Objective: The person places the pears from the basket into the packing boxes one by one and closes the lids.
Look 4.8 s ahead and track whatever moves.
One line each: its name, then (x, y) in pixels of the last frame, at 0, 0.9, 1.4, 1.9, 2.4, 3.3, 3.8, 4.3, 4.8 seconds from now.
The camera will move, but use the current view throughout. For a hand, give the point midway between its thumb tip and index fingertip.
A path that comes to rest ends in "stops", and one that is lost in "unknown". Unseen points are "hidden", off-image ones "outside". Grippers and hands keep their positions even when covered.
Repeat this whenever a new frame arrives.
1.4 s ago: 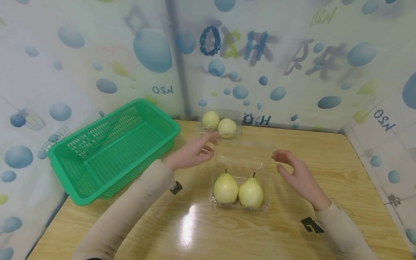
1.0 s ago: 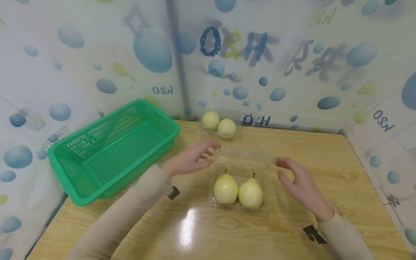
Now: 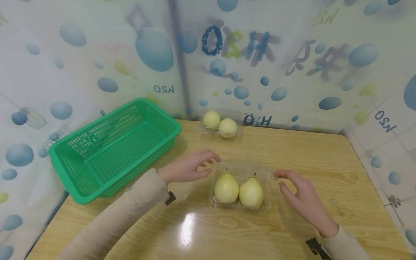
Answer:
left hand: (212, 166) (211, 181) (211, 183) (213, 186) (213, 185) stops
right hand: (274, 179) (269, 193) (267, 199) (265, 201) (265, 195) stops

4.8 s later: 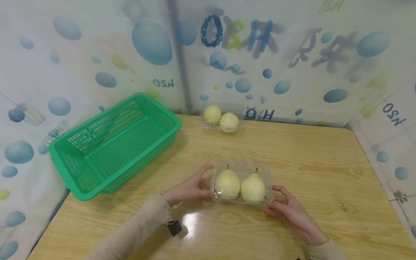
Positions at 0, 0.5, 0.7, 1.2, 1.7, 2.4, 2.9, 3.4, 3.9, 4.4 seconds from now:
clear plastic clamshell box with two pears: (241, 183) (241, 182) (241, 183) (242, 182) (242, 182) (242, 182) (242, 182) (243, 178) (242, 167) (239, 158)
right hand: (266, 194) (265, 194) (265, 194) (265, 194) (265, 193) (265, 187) (260, 192) (250, 187) (248, 175) (246, 164)

